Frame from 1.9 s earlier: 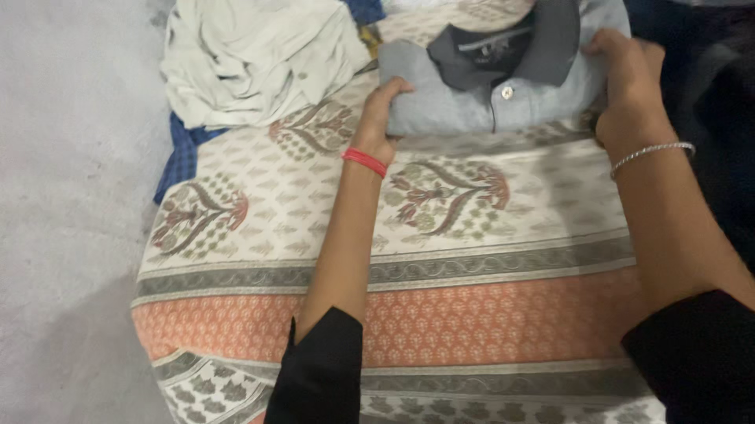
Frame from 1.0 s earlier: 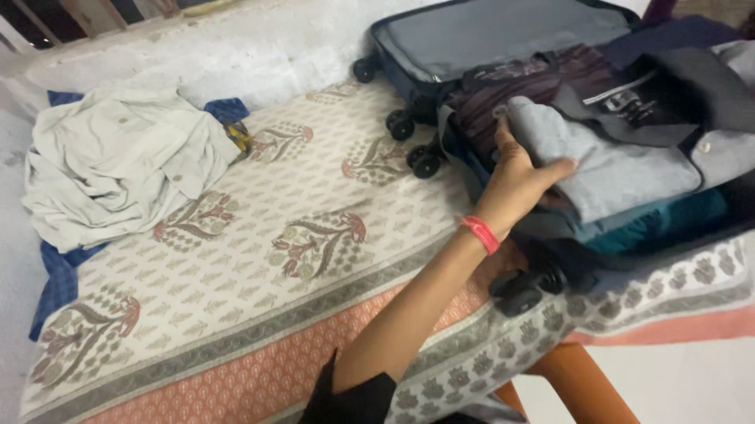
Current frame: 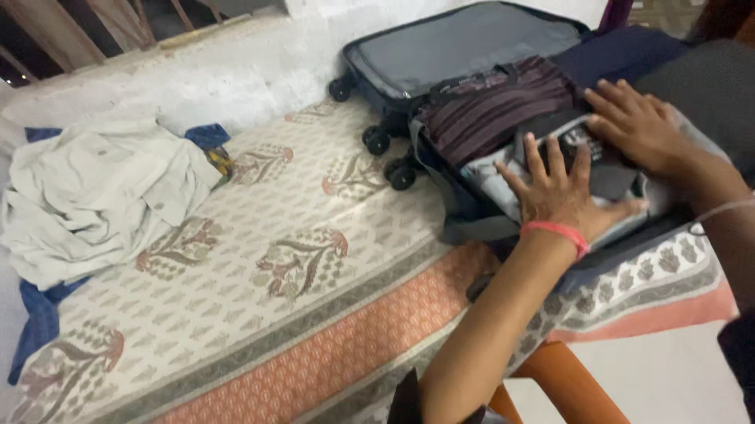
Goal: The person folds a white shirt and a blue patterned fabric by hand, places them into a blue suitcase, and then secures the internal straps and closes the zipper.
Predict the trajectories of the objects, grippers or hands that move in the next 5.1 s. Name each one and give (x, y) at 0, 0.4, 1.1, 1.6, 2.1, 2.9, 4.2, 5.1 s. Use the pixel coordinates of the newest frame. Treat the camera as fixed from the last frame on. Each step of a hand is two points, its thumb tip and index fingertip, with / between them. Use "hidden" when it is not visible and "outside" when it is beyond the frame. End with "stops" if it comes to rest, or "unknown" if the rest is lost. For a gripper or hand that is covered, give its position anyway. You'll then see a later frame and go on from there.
grey polo shirt with dark collar: (596, 171) (591, 162) (502, 183) hidden hidden hidden hidden hidden
off-white cargo trousers: (100, 197) (100, 197) (100, 197) (100, 197) (100, 197) (100, 197) (213, 203) (242, 216)
left hand: (645, 210)/(581, 145) (625, 153)/(558, 96) (330, 166)/(304, 127) (269, 201)/(234, 168) (235, 221)/(202, 191) (206, 237)/(182, 220) (265, 236)/(249, 245) (247, 150)/(218, 142)
right hand: (600, 136)/(586, 104) (600, 105)/(590, 85) (330, 157)/(309, 123) (268, 200)/(238, 163) (231, 223)/(202, 184) (187, 223)/(165, 196) (318, 184)/(336, 161) (326, 159)/(338, 149)

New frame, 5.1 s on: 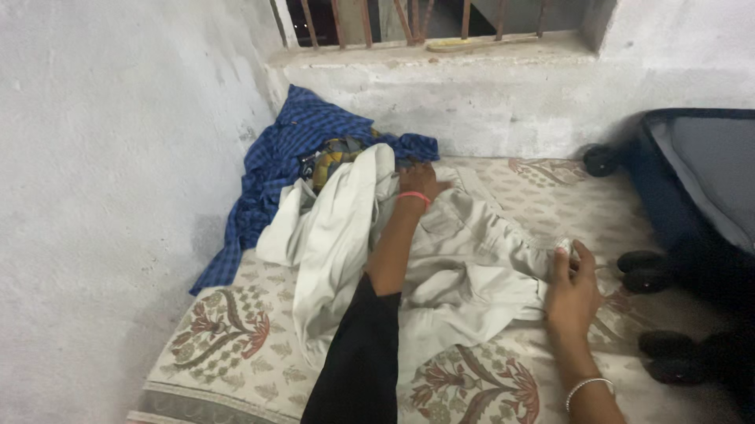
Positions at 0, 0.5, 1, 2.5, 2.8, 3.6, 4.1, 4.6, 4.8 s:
off-white cargo trousers: (419, 259) (400, 283) (397, 293) (453, 266) (442, 256) (406, 227) (422, 219) (416, 229) (411, 236)
left hand: (450, 181)/(425, 160) (357, 217)/(353, 202) (395, 241)/(394, 249) (338, 241)/(338, 229) (296, 216)/(301, 206) (310, 236)/(320, 220) (326, 256)/(325, 230) (297, 259)/(293, 233) (288, 258)/(283, 231)
right hand: (557, 253)/(577, 243) (522, 281)/(530, 271) (441, 321)/(463, 266) (397, 413)/(398, 343) (396, 395)/(383, 358) (323, 250)/(308, 229) (367, 207)/(369, 188) (526, 114)/(548, 104) (453, 177)/(457, 134)

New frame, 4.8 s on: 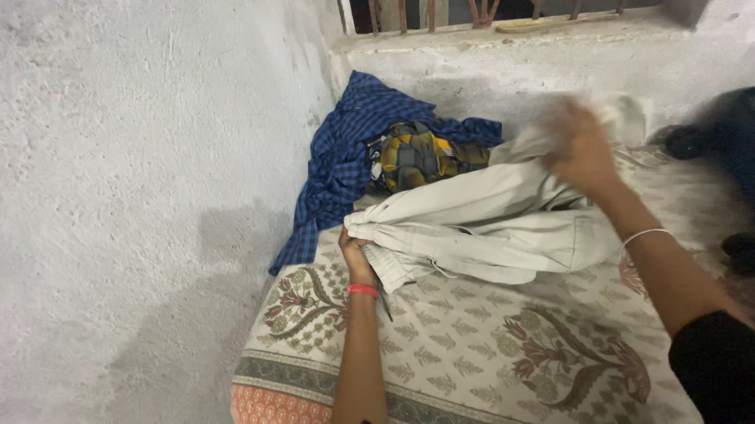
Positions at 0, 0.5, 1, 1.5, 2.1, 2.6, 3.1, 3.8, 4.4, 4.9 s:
off-white cargo trousers: (513, 218) (514, 215) (506, 221) (516, 244) (506, 237) (505, 167) (507, 230) (497, 246) (488, 252) (523, 254)
left hand: (368, 240)/(362, 213) (353, 190)/(353, 176) (337, 206)/(333, 193) (339, 216)/(341, 196) (342, 210)/(337, 191) (369, 133)/(363, 116) (324, 244)/(328, 226) (350, 275)/(356, 242) (351, 282)/(355, 250) (349, 282)/(354, 251)
right hand: (546, 159)/(554, 114) (612, 181)/(621, 166) (540, 280)/(553, 247) (610, 212)/(600, 195) (552, 247)/(558, 230) (585, 177)/(601, 168) (511, 267)/(513, 261) (521, 287)/(522, 268) (567, 209)/(603, 191) (630, 212)/(649, 173)

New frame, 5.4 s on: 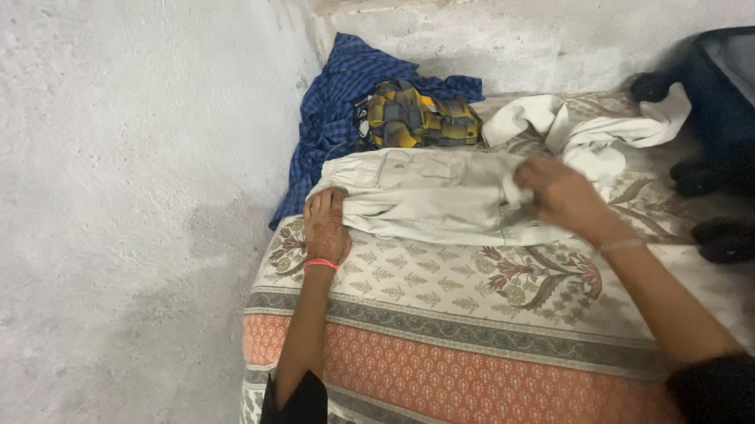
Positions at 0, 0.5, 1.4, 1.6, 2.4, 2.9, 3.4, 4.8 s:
off-white cargo trousers: (484, 194) (484, 195) (483, 193) (489, 176) (486, 139) (472, 185) (449, 189) (486, 195)
left hand: (339, 221)/(345, 192) (339, 220)/(345, 194) (337, 214)/(343, 192) (339, 204)/(341, 180) (317, 128)/(317, 116) (338, 188)/(352, 180) (501, 195)/(502, 179) (518, 217)/(510, 189)
right hand: (519, 198)/(522, 178) (507, 213)/(521, 205) (503, 251)/(500, 220) (522, 215)/(518, 190) (509, 95)/(529, 91) (460, 228)/(469, 214) (610, 143)/(608, 156) (744, 136)/outside

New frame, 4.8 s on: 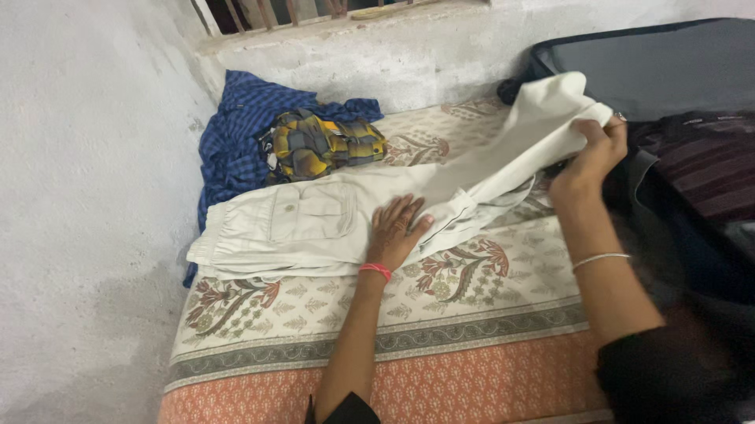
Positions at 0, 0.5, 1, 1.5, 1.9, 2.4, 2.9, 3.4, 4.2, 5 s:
off-white cargo trousers: (401, 210) (376, 219) (377, 219) (371, 217) (371, 217) (377, 215) (358, 221) (360, 218) (356, 226) (363, 222)
left hand: (431, 224)/(421, 200) (351, 203)/(356, 185) (286, 215)/(275, 206) (271, 234)/(269, 209) (230, 176)/(225, 149) (222, 245)/(211, 229) (430, 171)/(424, 158) (432, 162)/(424, 160) (397, 148)/(387, 157) (444, 166)/(438, 154)
right hand: (574, 129)/(592, 113) (405, 195)/(368, 152) (395, 231)/(395, 209) (401, 232)/(390, 213) (409, 218)/(399, 199) (417, 222)/(418, 222) (464, 226)/(472, 209) (463, 232)/(468, 202) (457, 212)/(464, 193) (479, 230)/(480, 224)

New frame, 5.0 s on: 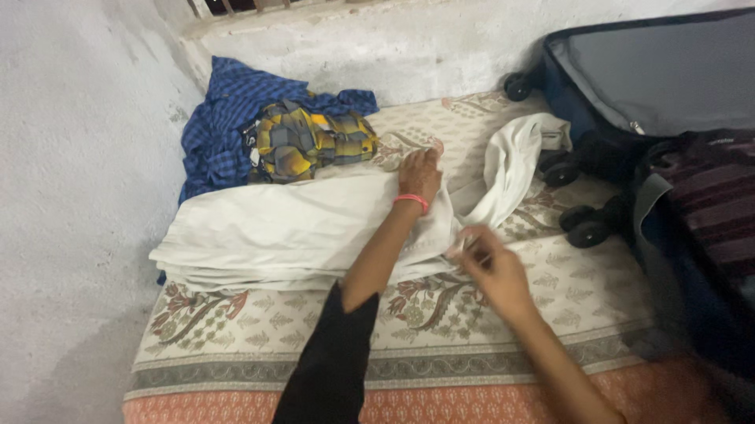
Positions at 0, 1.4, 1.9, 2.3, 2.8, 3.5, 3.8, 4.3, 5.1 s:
off-white cargo trousers: (342, 227) (332, 230) (327, 234) (328, 236) (356, 224) (359, 224) (356, 220) (354, 227) (304, 231)
left hand: (438, 168)/(432, 153) (336, 207)/(351, 199) (348, 209)/(364, 189) (346, 211)/(363, 189) (385, 224)/(389, 206) (428, 229)/(424, 217) (428, 227)/(430, 202) (442, 227)/(438, 209) (423, 242)/(420, 227)
right hand: (461, 251)/(465, 242) (453, 222)/(460, 219) (498, 224)/(483, 214) (473, 228)/(466, 218) (476, 148)/(474, 147) (440, 167)/(441, 155) (528, 173)/(529, 155) (546, 138)/(550, 124) (422, 247)/(413, 218)

